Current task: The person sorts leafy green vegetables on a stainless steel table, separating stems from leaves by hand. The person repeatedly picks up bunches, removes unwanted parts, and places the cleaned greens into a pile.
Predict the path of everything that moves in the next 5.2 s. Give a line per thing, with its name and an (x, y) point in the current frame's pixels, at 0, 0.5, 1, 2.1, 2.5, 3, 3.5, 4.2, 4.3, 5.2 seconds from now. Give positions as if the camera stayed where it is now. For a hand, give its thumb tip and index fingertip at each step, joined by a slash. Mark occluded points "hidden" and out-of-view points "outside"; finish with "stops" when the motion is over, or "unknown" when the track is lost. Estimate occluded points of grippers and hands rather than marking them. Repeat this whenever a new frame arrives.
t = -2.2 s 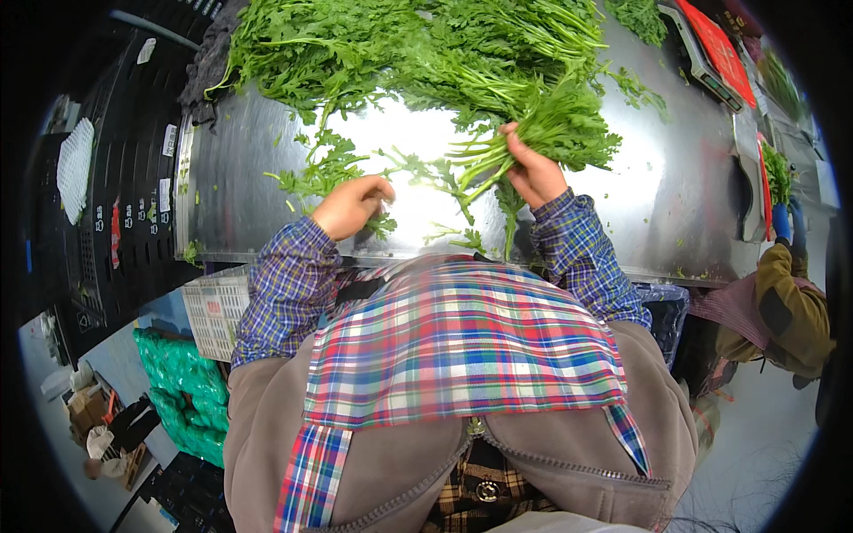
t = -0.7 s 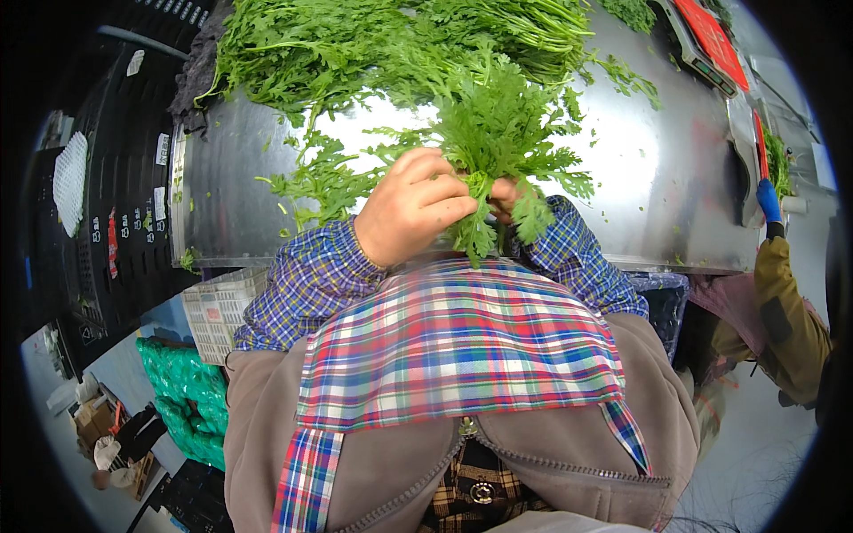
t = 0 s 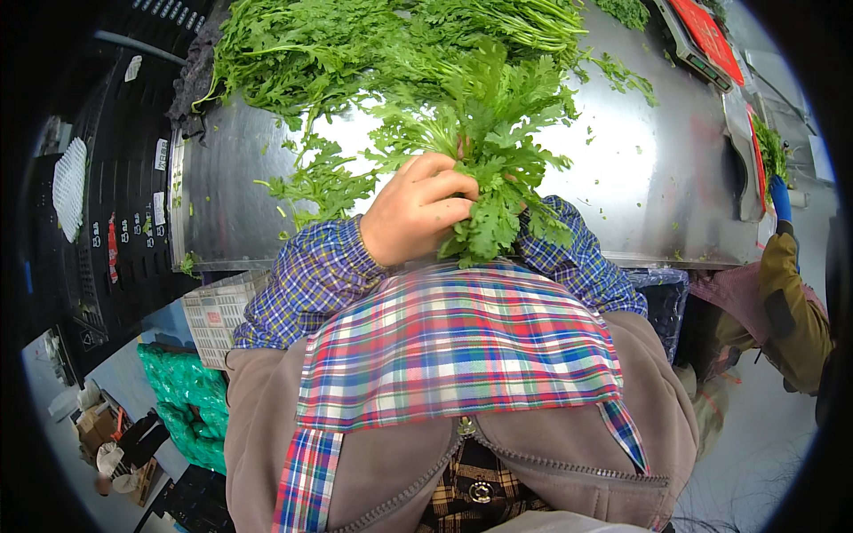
bunch of leafy greens: (496, 157) (491, 160) (497, 151) (482, 159) (482, 165) (494, 157) (483, 156) (482, 151) (480, 148) (483, 161)
left hand: (446, 216)/(464, 207) (452, 193)/(442, 179) (408, 166)/(398, 134) (469, 160)/(462, 128) (459, 145)/(458, 123) (462, 172)/(463, 153) (450, 144)/(434, 134) (455, 145)/(448, 137) (456, 148)/(449, 136) (288, 306)/(330, 312)
right hand: (460, 176)/(443, 164) (475, 161)/(459, 154) (491, 159)/(469, 146) (461, 168)/(452, 154) (469, 164)/(457, 159) (483, 146)/(469, 143) (472, 153)/(462, 150) (466, 158)/(458, 148) (463, 157)/(457, 146) (483, 145)/(464, 145)

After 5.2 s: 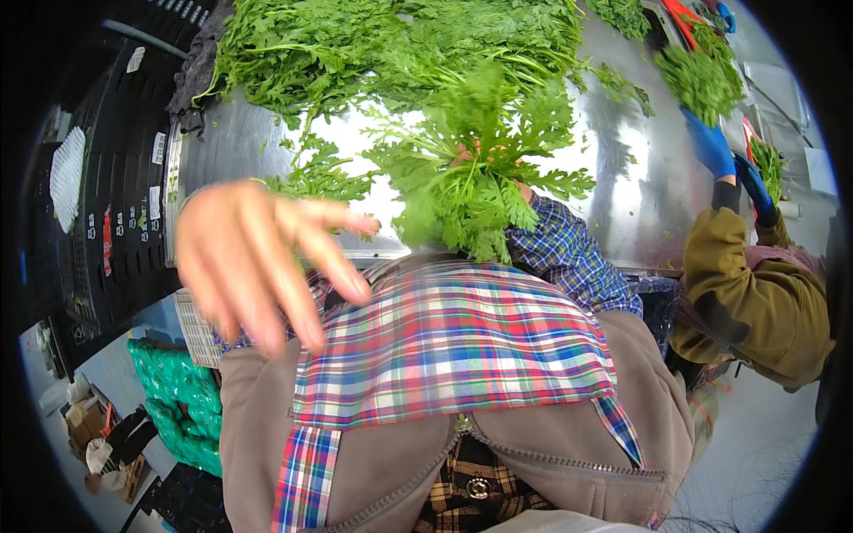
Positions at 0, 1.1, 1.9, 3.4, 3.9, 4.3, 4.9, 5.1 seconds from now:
bunch of leafy greens: (480, 167) (461, 170) (576, 129) (637, 189) stops
bunch of leafy greens: hidden hidden hidden hidden (440, 80) (462, 76) (478, 152) (473, 150)
left hand: (287, 303)/(328, 310) (432, 169)/(423, 160) (340, 170)/(346, 161) (398, 188)/(409, 175) (434, 193)/(441, 181) (425, 141)/(429, 138) (455, 170)/(438, 131) (449, 169)/(436, 135)
right hand: (479, 151)/(460, 150) (460, 165)/(451, 159) (571, 152)/(568, 147) (600, 139)/(616, 126) (487, 120)/(495, 109) (480, 106)/(481, 117) (434, 202)/(418, 189) (458, 169)/(434, 175)

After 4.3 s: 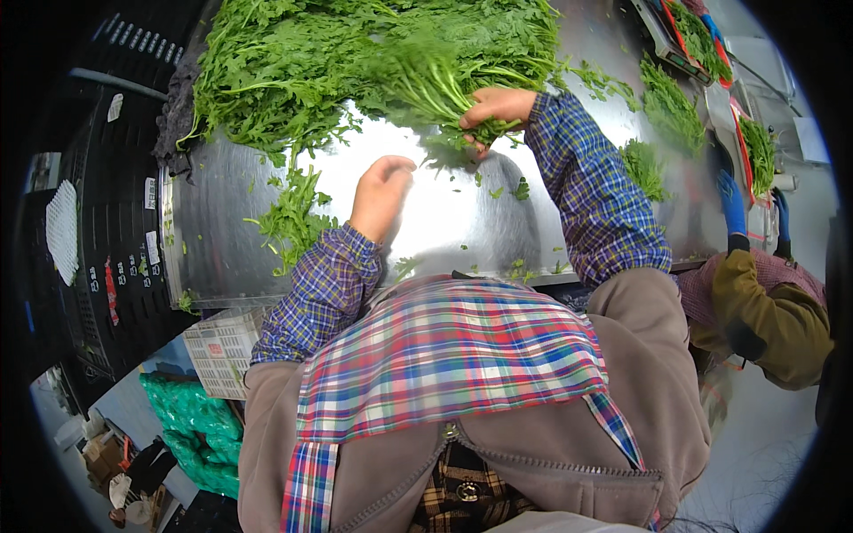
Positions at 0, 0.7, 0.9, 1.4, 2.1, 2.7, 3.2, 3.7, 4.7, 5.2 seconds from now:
bunch of leafy greens: (440, 96) (463, 172) (458, 171) (448, 167) (468, 163) (462, 169) (455, 170) (453, 169) (459, 170) (463, 167)
left hand: (409, 168)/(414, 164) (443, 194)/(422, 155) (436, 193)/(420, 160) (434, 206)/(422, 178) (331, 220)/(333, 214) (410, 206)/(414, 199) (380, 205)/(388, 202) (406, 196)/(394, 176) (418, 200)/(421, 196) (424, 206)/(425, 214)
right hand: (461, 125)/(463, 136) (425, 228)/(408, 215) (445, 192)/(423, 199) (451, 165)/(420, 159) (471, 133)/(455, 136) (465, 142)/(447, 145) (464, 141)/(446, 141) (460, 142)/(441, 142) (473, 138)/(454, 138) (478, 131)/(459, 132)

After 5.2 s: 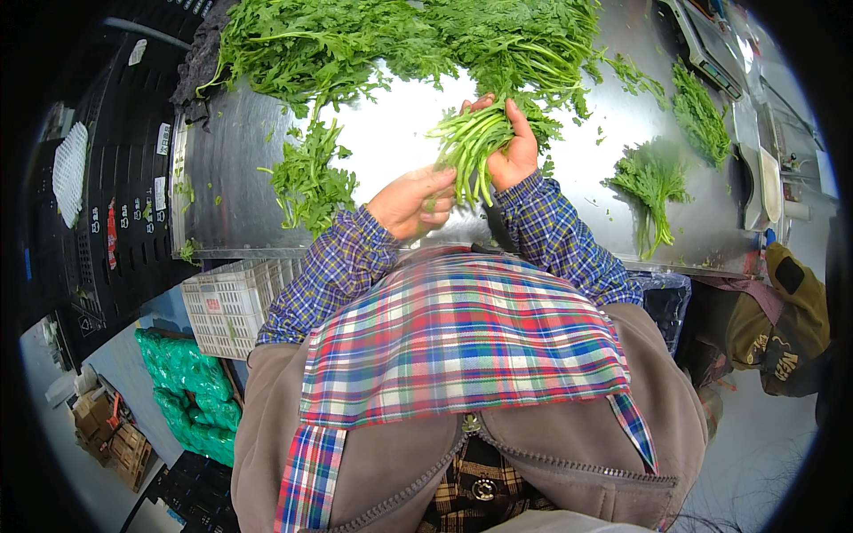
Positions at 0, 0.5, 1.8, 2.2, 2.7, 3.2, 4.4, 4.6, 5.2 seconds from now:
bunch of leafy greens: (493, 133) (510, 120) (512, 132) (497, 135) (507, 130) (521, 108) (511, 123) stops
left hand: (449, 167)/(449, 175) (351, 173)/(342, 160) (422, 207)/(422, 206) (465, 167)/(464, 145) (443, 180)/(418, 114) (499, 175)/(473, 117) (385, 159)/(394, 155) (403, 144)/(405, 133) (380, 145)/(383, 145)
right hand: (511, 102)/(492, 100) (531, 92)/(517, 90) (531, 104)/(516, 103) (502, 111)/(483, 111) (486, 112)/(475, 112) (467, 116)/(469, 108) (497, 130)/(481, 122) (490, 134)/(476, 127) (501, 129)/(485, 125)

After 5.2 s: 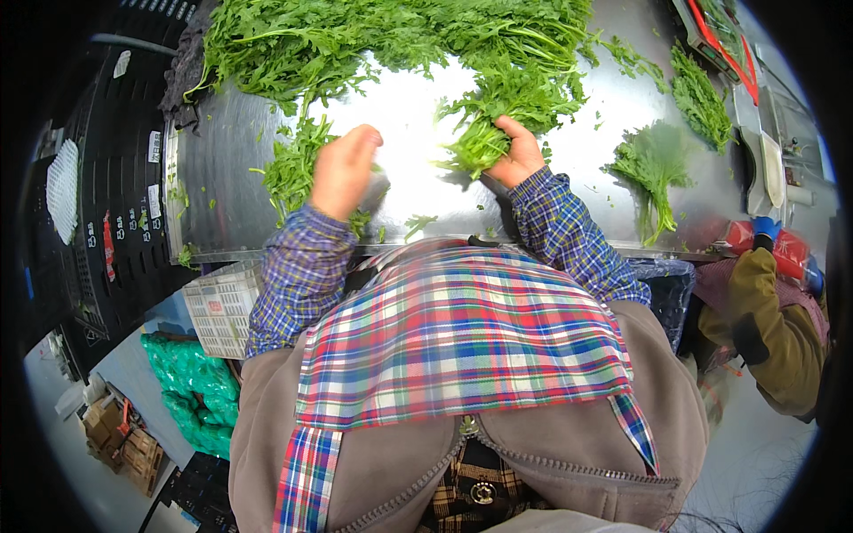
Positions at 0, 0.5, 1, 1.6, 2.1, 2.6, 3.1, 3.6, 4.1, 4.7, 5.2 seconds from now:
bunch of leafy greens: (507, 113) (495, 113) (501, 112) (498, 113) (493, 114) (501, 111) (497, 114) (485, 119) (488, 119) (500, 117) (503, 113)
left hand: (371, 140)/(374, 139) (433, 159)/(430, 147) (344, 142)/(343, 128) (421, 148)/(421, 141) (367, 162)/(370, 140) (391, 199)/(392, 196) (459, 176)/(457, 159) (388, 147)/(397, 141) (387, 168)/(379, 155) (307, 155)/(307, 147) (403, 147)/(400, 134)
right hand: (495, 117)/(478, 113) (481, 121)/(467, 117) (485, 118)/(471, 115) (477, 123)/(462, 118) (473, 122)/(461, 120) (482, 123)/(470, 119) (472, 121)/(462, 119) (469, 118)/(458, 119) (474, 116)/(462, 119) (489, 113)/(473, 114) (487, 129)/(467, 117)

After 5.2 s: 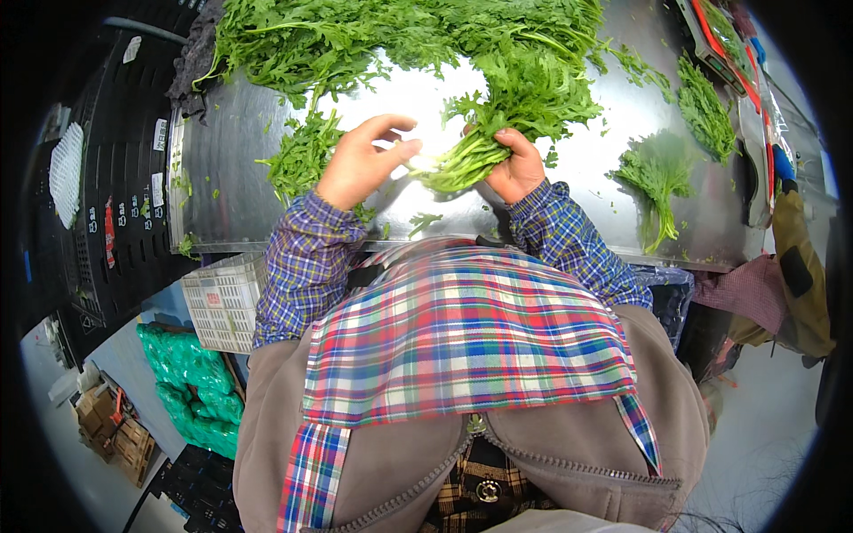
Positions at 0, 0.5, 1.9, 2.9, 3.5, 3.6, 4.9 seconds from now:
bunch of leafy greens: (512, 116) (534, 120) (501, 105) (522, 123) (510, 112) (513, 100) (527, 132)
left hand: (412, 145)/(409, 131) (330, 136)/(324, 122) (471, 188)/(457, 154) (416, 136)/(407, 113) (406, 132)/(397, 115) (400, 129)/(390, 111) (393, 111)/(388, 88)
right hand: (496, 130)/(476, 119) (542, 131)/(530, 111) (471, 152)/(465, 119) (515, 161)/(480, 138) (515, 138)/(492, 128) (515, 136)/(493, 128) (515, 141)/(484, 140)

